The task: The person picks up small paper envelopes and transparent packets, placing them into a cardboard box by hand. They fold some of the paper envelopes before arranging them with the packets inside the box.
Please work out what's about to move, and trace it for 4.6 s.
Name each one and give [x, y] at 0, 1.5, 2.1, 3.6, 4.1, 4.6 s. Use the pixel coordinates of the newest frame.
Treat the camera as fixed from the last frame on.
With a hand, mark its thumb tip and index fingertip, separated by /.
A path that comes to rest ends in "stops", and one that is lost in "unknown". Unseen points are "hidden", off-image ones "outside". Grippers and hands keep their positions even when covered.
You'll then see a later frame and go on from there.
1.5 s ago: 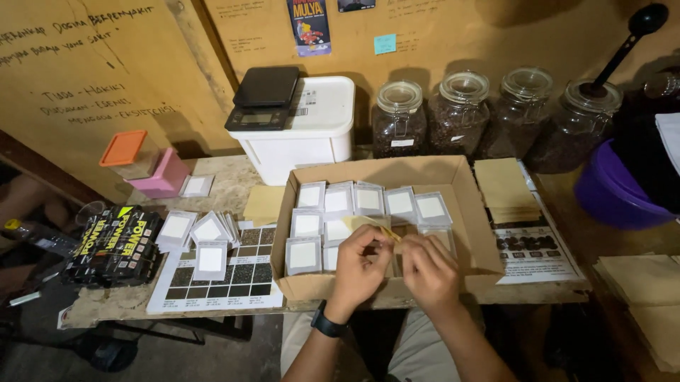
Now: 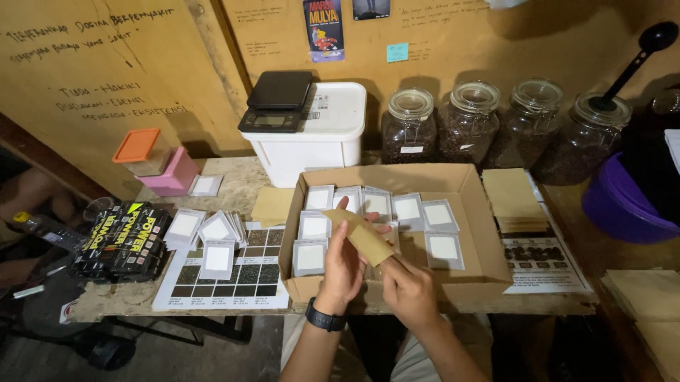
brown paper envelope: [363, 236] [362, 231] [348, 223] [353, 227] [365, 242] [369, 243]
white translucent packet: [438, 215] [438, 215] hidden [420, 219] [414, 231] [415, 227]
left hand: [344, 221]/[349, 197] [348, 218]/[342, 195] [314, 212]/[327, 209] [327, 209]/[348, 206] [359, 226]/[379, 226] [363, 230]/[381, 232]
right hand: [389, 263]/[382, 265] [372, 270]/[366, 255] [426, 213]/[424, 206] [417, 212]/[423, 187] [404, 224]/[409, 193] [405, 223]/[408, 191]

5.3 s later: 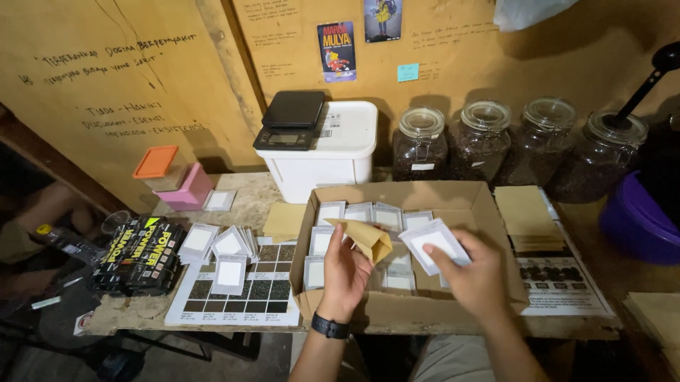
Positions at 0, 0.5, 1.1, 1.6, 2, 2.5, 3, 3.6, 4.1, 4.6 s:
brown paper envelope: [364, 239] [361, 236] [365, 236] [364, 239] [367, 240] [376, 245] [390, 245] [420, 245] [418, 254] [404, 247]
white translucent packet: [435, 246] [397, 255] [396, 257] [399, 262] [395, 263] hidden hidden hidden hidden hidden
left hand: [341, 225]/[365, 222] [338, 227]/[345, 217] [345, 230]/[347, 215] [342, 228]/[349, 212] [345, 229]/[354, 218] [356, 234]/[366, 215] [367, 234]/[379, 232] [415, 268]/[414, 244] [421, 262]/[423, 250] [403, 245]/[409, 233]
right hand: [430, 251]/[435, 237] [407, 260]/[403, 258] [402, 259]/[395, 250] [398, 264]/[398, 252] [397, 270]/[399, 260] [382, 274]/[386, 245] [415, 262]/[410, 253] [440, 241]/[454, 216] [437, 234]/[451, 264] [409, 271]/[407, 249]

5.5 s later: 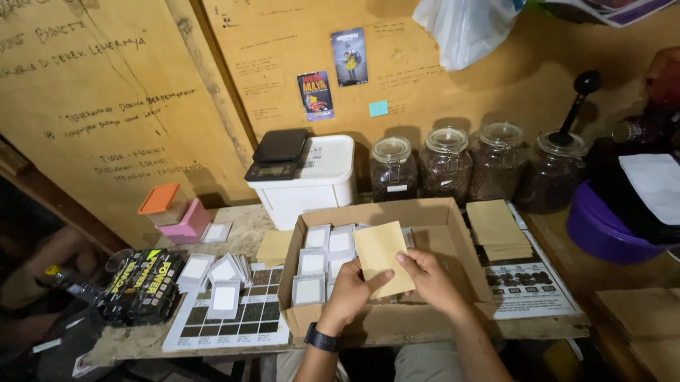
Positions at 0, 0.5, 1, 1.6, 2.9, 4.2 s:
brown paper envelope: [384, 259] [381, 258] [385, 279] [386, 252] [583, 218] outside
left hand: [392, 272]/[391, 257] [387, 269]/[389, 255] [381, 261]/[387, 278] [382, 265]/[387, 260] [387, 271]/[384, 279] [382, 274]/[380, 278]
right hand: [398, 257]/[389, 264] [397, 254]/[392, 270] [397, 255]/[394, 271] [399, 262]/[396, 264] [597, 243]/[603, 244] outside

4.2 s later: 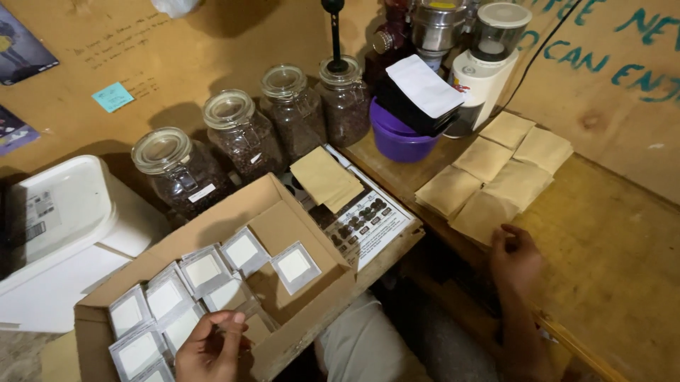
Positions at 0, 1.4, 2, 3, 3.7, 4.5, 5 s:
brown paper envelope: [323, 175] [323, 175] [328, 183] [345, 183] [344, 181] [258, 254] [202, 266]
left hand: [238, 315]/[239, 320] [244, 319]/[246, 329] [249, 321]/[247, 325] [248, 322]/[249, 325] [224, 274]/[222, 265] [225, 257]/[230, 249] [220, 275]/[217, 278]
right hand: [500, 231]/[503, 228] [338, 202]/[327, 195] [350, 183]/[347, 180] [363, 177]/[377, 187] [372, 177]/[377, 189] [284, 232]/[287, 232] [228, 288]/[223, 263]

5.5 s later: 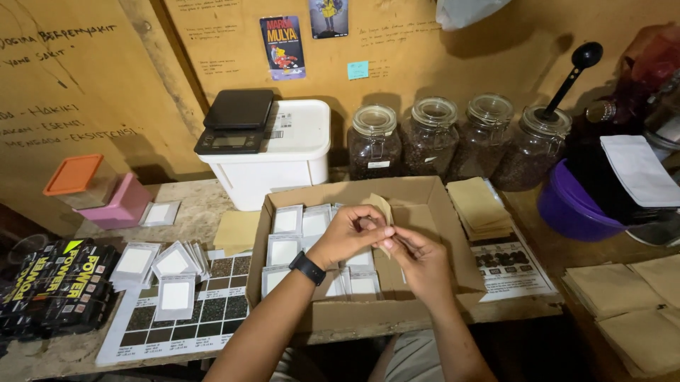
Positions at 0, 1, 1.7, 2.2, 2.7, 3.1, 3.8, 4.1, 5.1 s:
brown paper envelope: [380, 214] [372, 215] [380, 219] [373, 221] [374, 220] [375, 212] [347, 194] [348, 197] [334, 192]
white translucent packet: [381, 228] [381, 228] [381, 228] [381, 228] [381, 228] [381, 228] [381, 228] [373, 229] [382, 197]
left hand: [390, 231]/[387, 227] [383, 238]/[380, 245] [363, 198]/[383, 211] [354, 199]/[368, 186] [365, 205]/[369, 175] [356, 199]/[357, 173] [320, 177]/[318, 174] [322, 179]/[320, 176] [319, 177]/[305, 186]
right hand: [385, 242]/[389, 225] [396, 243]/[395, 245] [404, 238]/[400, 235] [370, 254]/[373, 230] [360, 270]/[372, 242] [359, 254]/[369, 240] [381, 246]/[376, 226] [378, 247]/[368, 220] [383, 207]/[383, 194]

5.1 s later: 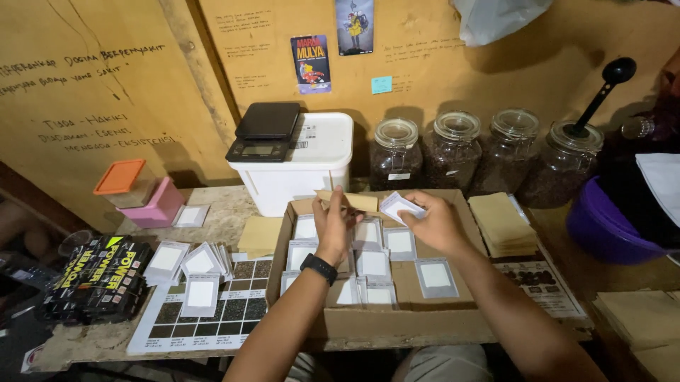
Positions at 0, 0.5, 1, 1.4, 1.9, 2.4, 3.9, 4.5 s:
brown paper envelope: [354, 201] [359, 203] [362, 203] [364, 204] [363, 203] [361, 202] [389, 204] [385, 215]
white translucent packet: [402, 208] [397, 211] [396, 211] [394, 211] [390, 207] [385, 206] hidden hidden
left hand: [339, 185]/[325, 194] [343, 184]/[330, 193] [351, 186]/[335, 188] [350, 185]/[339, 190] [346, 184]/[346, 193] [342, 184]/[348, 191] [385, 228]/[374, 218] [391, 221]/[385, 222]
right hand: [401, 217]/[401, 204] [395, 218]/[392, 209] [393, 213]/[390, 206] [395, 212]/[391, 210] [395, 211]/[392, 210] [390, 211]/[390, 212] [416, 198]/[421, 179] [399, 206]/[397, 210]

